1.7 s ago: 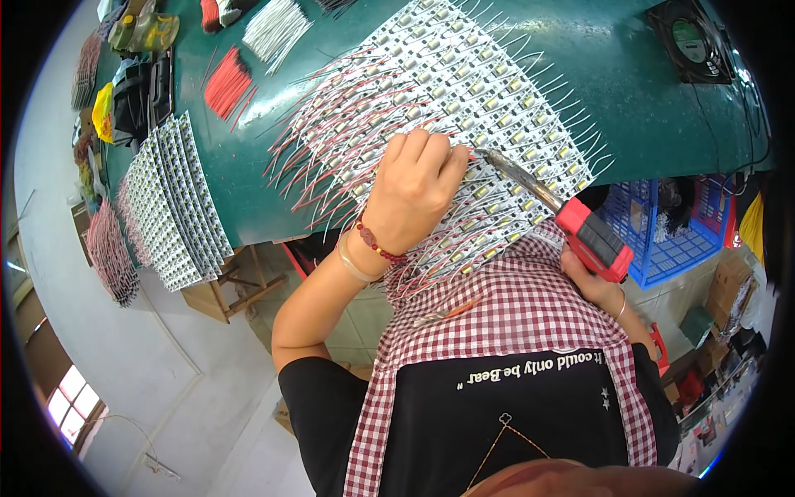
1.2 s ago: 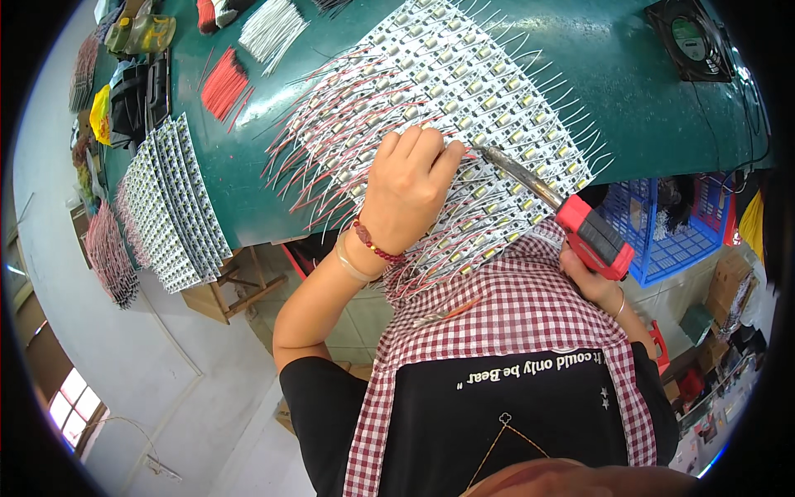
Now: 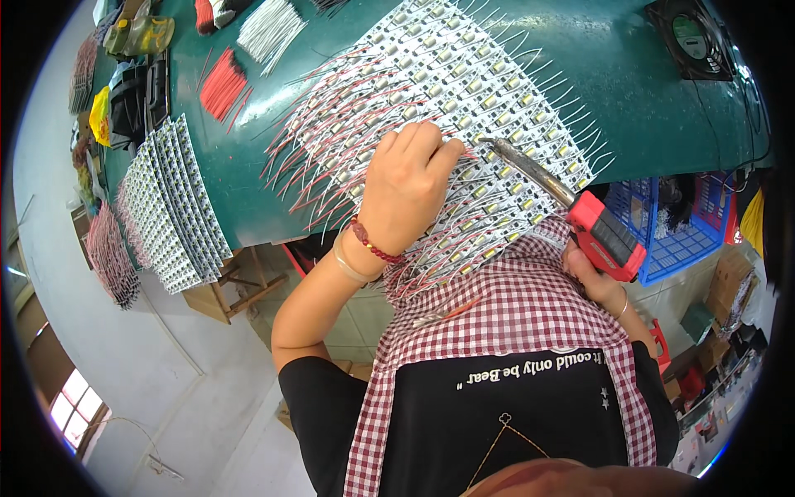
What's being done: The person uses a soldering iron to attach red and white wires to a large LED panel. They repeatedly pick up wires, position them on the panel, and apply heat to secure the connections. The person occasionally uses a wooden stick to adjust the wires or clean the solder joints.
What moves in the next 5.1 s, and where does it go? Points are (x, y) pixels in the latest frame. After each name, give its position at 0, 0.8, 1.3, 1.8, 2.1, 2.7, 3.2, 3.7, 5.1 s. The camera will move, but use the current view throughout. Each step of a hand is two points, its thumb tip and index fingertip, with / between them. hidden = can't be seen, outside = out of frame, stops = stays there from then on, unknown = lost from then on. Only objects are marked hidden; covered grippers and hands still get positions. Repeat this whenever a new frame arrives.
red soldering gun: (595, 222) (594, 223) (591, 225) (601, 227) (592, 235) (592, 237) (596, 234) (601, 234) (586, 241)
small bunch of red wires: (467, 154) (470, 158) (469, 159) (473, 174) (479, 173) (478, 171) (477, 170) (451, 160) (482, 175)
left hand: (445, 155)/(457, 151) (442, 164)/(460, 151) (442, 163)/(459, 153) (438, 179)/(451, 165) (458, 177)/(468, 168) (462, 182)/(465, 166) (463, 177)/(464, 166) (426, 166)/(438, 158) (470, 185)/(474, 172)
right hand: (570, 252)/(568, 258) (569, 252)/(569, 258) (568, 254)/(568, 259) (570, 260)/(569, 253) (564, 272)/(567, 261) (564, 273)/(566, 263) (565, 270)/(566, 260) (567, 268)/(566, 263) (563, 274)/(565, 263)

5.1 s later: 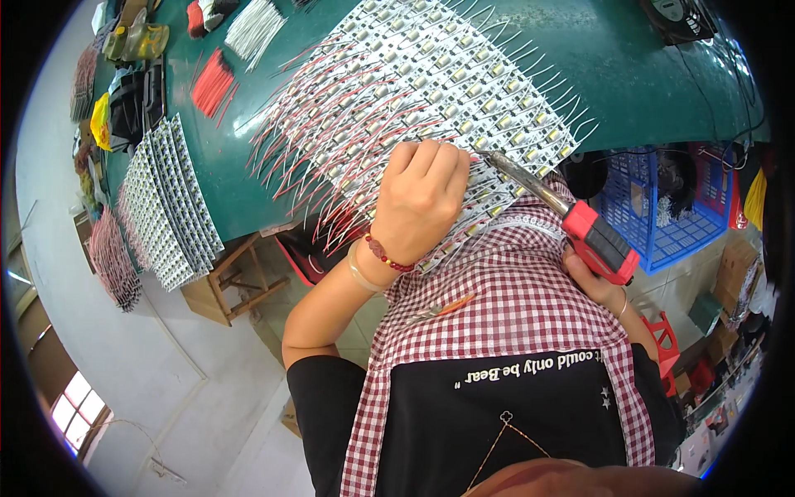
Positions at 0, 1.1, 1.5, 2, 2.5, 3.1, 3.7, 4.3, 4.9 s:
red soldering gun: (588, 229) (611, 212) (593, 227) (588, 230) (587, 229) (587, 228) (600, 226) (593, 241) (595, 242)
small bunch of red wires: (472, 159) (460, 151) (478, 164) (479, 164) (478, 163) (479, 162) (474, 164) (489, 178) (488, 176)
left hand: (459, 170)/(463, 157) (446, 167)/(454, 152) (458, 177)/(472, 161) (465, 177)/(475, 162) (464, 178)/(473, 164) (464, 175)/(471, 164) (459, 175)/(464, 163) (468, 191)/(484, 177) (471, 191)/(485, 178)
right hand: (565, 265)/(566, 253) (584, 253)/(582, 213) (569, 262)/(567, 257) (564, 263)/(566, 254) (564, 265)/(566, 253) (564, 263)/(564, 254) (571, 260)/(568, 257) (569, 274)/(569, 264) (569, 275)/(570, 265)

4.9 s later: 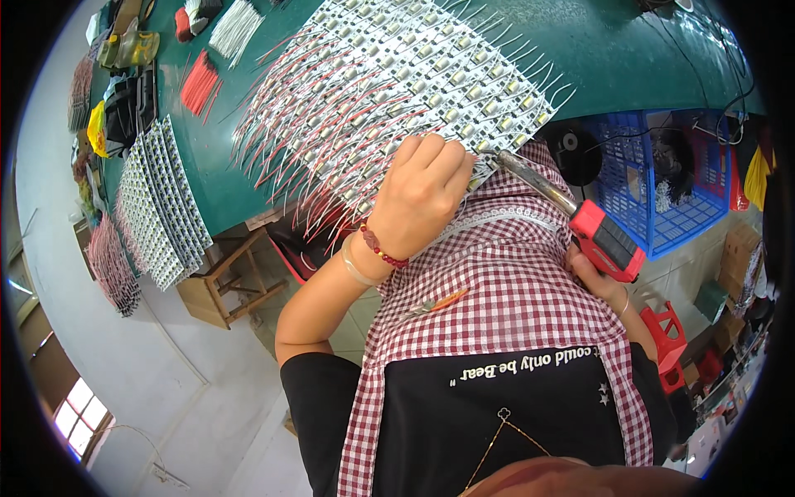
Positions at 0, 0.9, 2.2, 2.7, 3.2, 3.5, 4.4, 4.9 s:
red soldering gun: (595, 227) (600, 240) (593, 244) (593, 243) (610, 239) (636, 201) (680, 81) (719, 77)
small bunch of red wires: (476, 158) hidden hidden hidden hidden hidden (203, 92) hidden
left hand: (458, 174)/(473, 160) (469, 193)/(478, 173) (462, 183)/(481, 176) (465, 189)/(476, 174) (470, 189)/(476, 176) (461, 182)/(468, 174) (221, 94)/(211, 98) outside
right hand: (569, 264)/(569, 253) (576, 273)/(578, 265) (571, 273)/(574, 263) (571, 274)/(573, 263) (579, 268)/(578, 258) (614, 239)/(604, 204) (670, 119)/(647, 89) (704, 110)/(679, 73)

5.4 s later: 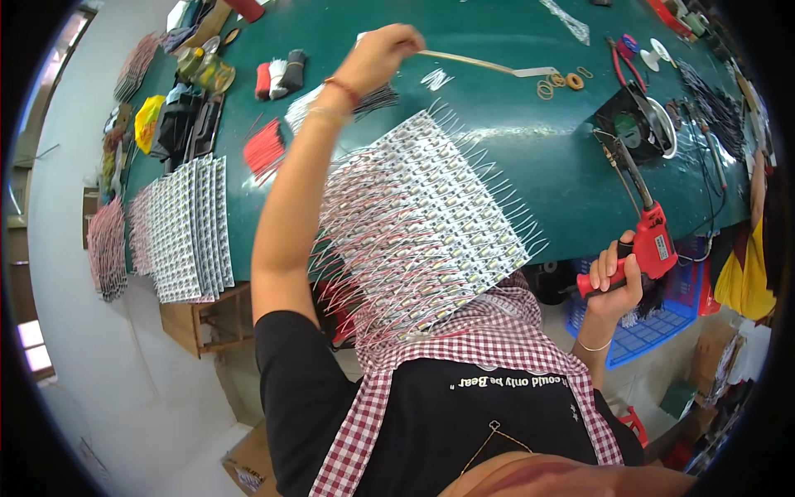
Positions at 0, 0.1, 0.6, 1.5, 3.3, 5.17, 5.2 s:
red soldering gun: (651, 234) (642, 220) (631, 212) (630, 208) (625, 210) stops
thin wooden stick: (465, 60) (399, 84) (365, 118) (376, 118) (399, 129) (388, 168) (383, 173)
left hand: (411, 51)/(414, 49) (352, 77)/(355, 76) (331, 107)/(331, 108) (346, 109)/(349, 110) (375, 109)/(382, 111) (374, 134)/(382, 143) (372, 137)/(380, 146)
right hand: (633, 254)/(624, 234) (625, 241)/(615, 223) (617, 237)/(605, 221) (615, 233)/(604, 217) (610, 233)/(600, 218) stops

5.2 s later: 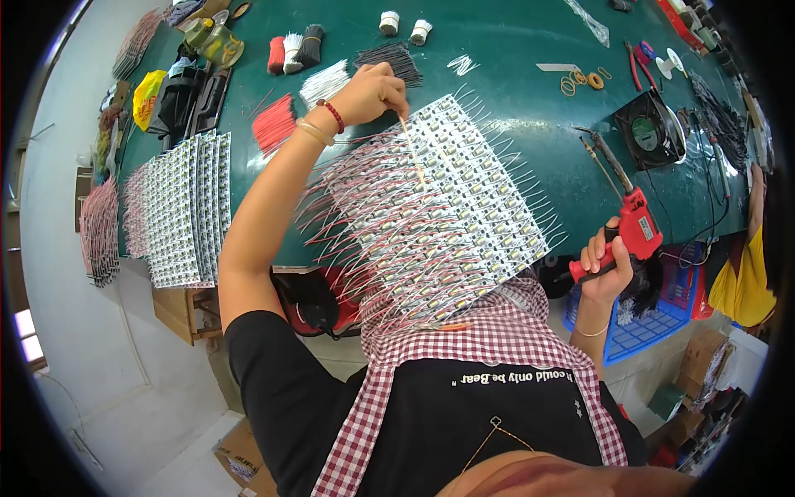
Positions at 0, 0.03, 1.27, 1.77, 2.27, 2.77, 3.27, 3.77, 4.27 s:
thin wooden stick: (412, 148) (407, 153) (443, 140) (451, 148) (453, 153) (458, 160) (463, 165) (466, 172) (476, 182)
left hand: (393, 107)/(402, 116) (391, 109)/(399, 119) (403, 101)/(416, 107) (415, 105)/(427, 113) (416, 113)/(430, 120) (420, 120)/(436, 127) (426, 123)/(443, 130) (436, 131)/(448, 138) (449, 139)/(459, 148)

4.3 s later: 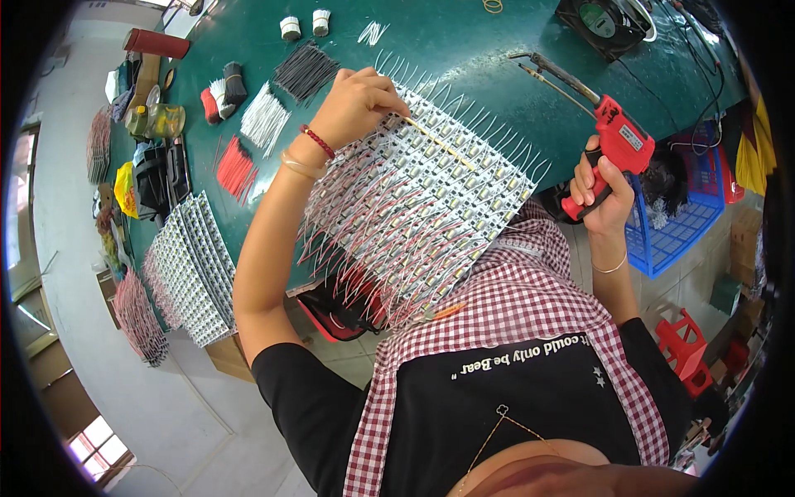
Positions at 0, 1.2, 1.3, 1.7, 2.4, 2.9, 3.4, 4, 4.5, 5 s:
thin wooden stick: (437, 142) (435, 146) (435, 147) (433, 157) (444, 165) (412, 163) (448, 150) (453, 155) (462, 163) (476, 172)
left hand: (390, 110)/(405, 115) (382, 116)/(401, 119) (382, 115)/(402, 119) (377, 122)/(398, 128) (390, 127)/(412, 136) (362, 115)/(384, 121) (382, 115)/(410, 120) (390, 120)/(415, 128) (401, 124)/(426, 135) (424, 133)/(446, 144)

